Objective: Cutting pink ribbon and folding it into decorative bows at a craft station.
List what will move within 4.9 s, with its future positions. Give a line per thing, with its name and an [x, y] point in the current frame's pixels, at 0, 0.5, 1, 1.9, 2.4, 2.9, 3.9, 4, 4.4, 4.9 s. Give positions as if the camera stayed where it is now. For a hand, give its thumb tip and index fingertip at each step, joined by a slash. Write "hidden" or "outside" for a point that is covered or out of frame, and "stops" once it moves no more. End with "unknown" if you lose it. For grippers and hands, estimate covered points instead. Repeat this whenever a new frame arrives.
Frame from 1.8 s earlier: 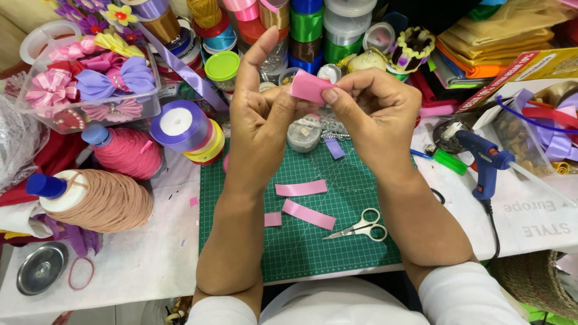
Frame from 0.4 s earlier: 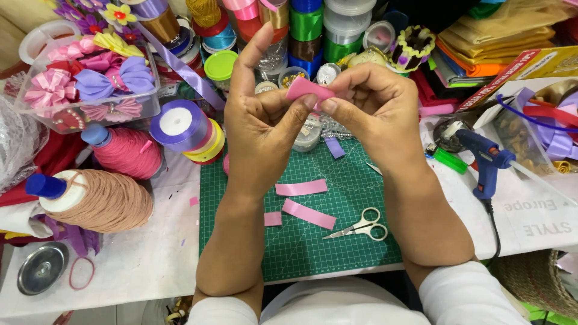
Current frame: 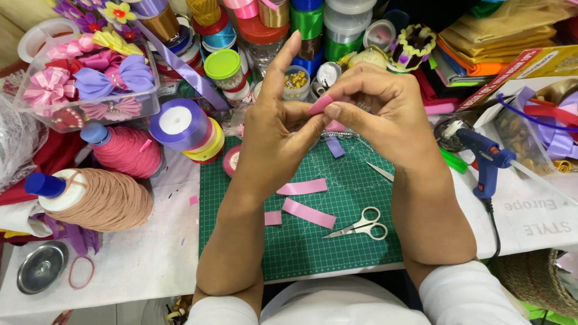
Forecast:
folded pink ribbon piece: [320, 106] [331, 103] [329, 103] [330, 106] [329, 109] [324, 104] [319, 107] [318, 108] [316, 116] [307, 118]
left hand: [330, 113]/[295, 36] [334, 101]/[272, 31] [332, 100]/[262, 28] [330, 96]/[268, 27] [332, 98]/[271, 30] [332, 96]/[267, 29] [325, 96]/[259, 26] [326, 97]/[261, 24] [319, 104]/[270, 25] [307, 102]/[284, 34]
right hand: [324, 108]/[320, 102] [331, 92]/[332, 93] [328, 96]/[328, 94] [331, 93]/[331, 92] [330, 94]/[331, 94] [326, 89]/[327, 91] [375, 66]/[374, 63] [375, 65]/[368, 63] [376, 76]/[382, 74] [361, 85]/[356, 82]

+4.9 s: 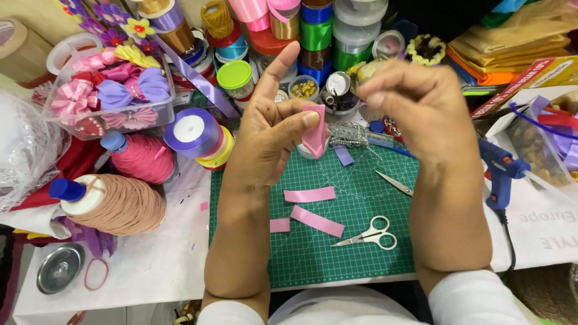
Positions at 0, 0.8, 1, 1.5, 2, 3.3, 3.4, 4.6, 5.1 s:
folded pink ribbon piece: [315, 129] [330, 123] [328, 124] [315, 130] [316, 131] [325, 125] stops
sewing needle with white thread: [358, 99] [342, 110] [338, 113] [328, 120] [328, 120] [334, 115] [335, 113] [339, 111] [337, 119]
left hand: [314, 114]/[293, 49] [337, 114]/[278, 42] [333, 113]/[276, 43] [319, 116]/[298, 53] [321, 118]/[300, 52] [331, 112]/[280, 45] stops
right hand: [368, 97]/[363, 94] [337, 110]/[333, 107] [340, 110]/[333, 101] [339, 123]/[332, 114] [338, 124]/[333, 116] [335, 117]/[336, 106] [337, 114]/[338, 105] [355, 115]/[340, 107] [331, 131]/[332, 100]

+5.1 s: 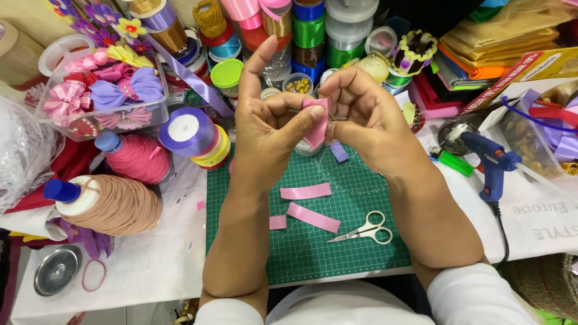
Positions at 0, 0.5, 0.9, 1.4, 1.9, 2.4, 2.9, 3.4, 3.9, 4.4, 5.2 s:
left hand: [320, 109]/[272, 42] [319, 112]/[281, 44] [322, 114]/[279, 46] [323, 108]/[271, 43] [333, 113]/[281, 46] [332, 111]/[272, 42] [336, 109]/[276, 38] [319, 117]/[287, 49] [311, 116]/[290, 49] stops
right hand: [324, 126]/[324, 95] [332, 114]/[328, 109] [326, 118]/[330, 114] [344, 104]/[340, 102] [331, 110]/[329, 106] [333, 102]/[336, 108] [334, 100]/[335, 108] [341, 101]/[334, 104] [333, 111]/[334, 108] [330, 115]/[330, 108] [330, 116]/[329, 110]

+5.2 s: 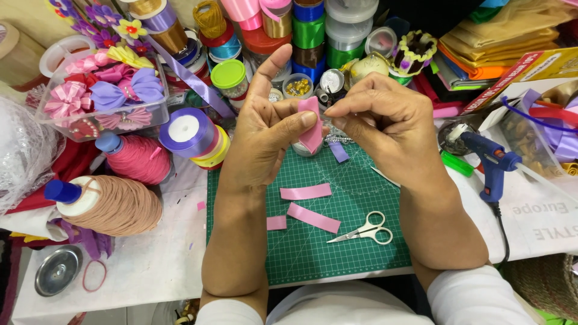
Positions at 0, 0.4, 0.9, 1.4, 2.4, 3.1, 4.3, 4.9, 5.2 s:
folded pink ribbon piece: [311, 125] [312, 125] [317, 123] [324, 123] [325, 126] [323, 125] [312, 130] [315, 130] [319, 129]
left hand: [313, 114]/[288, 48] [316, 116]/[289, 51] [321, 113]/[285, 50] [329, 113]/[288, 50] [332, 119]/[297, 54] [330, 116]/[292, 51] [318, 122]/[298, 52] [321, 121]/[297, 52] [325, 121]/[297, 52]
right hand: [329, 117]/[328, 111] [330, 117]/[329, 112] [331, 115]/[330, 106] [329, 109]/[329, 103] [550, 95]/[540, 87] outside [333, 122]/[330, 117] stops

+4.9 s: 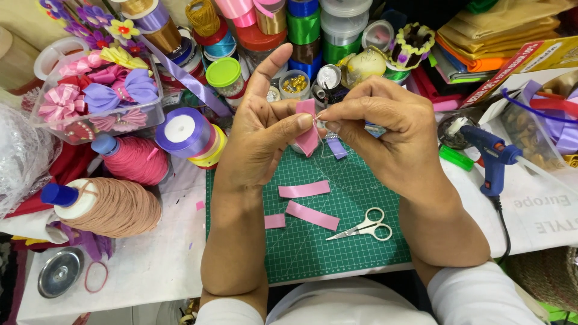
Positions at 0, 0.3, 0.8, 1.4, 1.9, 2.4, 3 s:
folded pink ribbon piece: [307, 127] [310, 126] [321, 124] [319, 122] [313, 118] [312, 127] [312, 128]
sewing needle with white thread: [317, 118] [320, 117] hidden hidden hidden [330, 114] [322, 120]
left hand: [311, 119]/[288, 48] [316, 118]/[288, 48] [323, 114]/[286, 48] [326, 113]/[284, 49] [320, 110]/[279, 48] [313, 118]/[292, 50] [314, 120]/[293, 50]
right hand: [325, 117]/[321, 113] [324, 115]/[323, 113] [326, 111]/[322, 111] [477, 58]/[477, 54] [526, 87]/[531, 83] [341, 113]/[336, 112] [330, 119]/[326, 118]

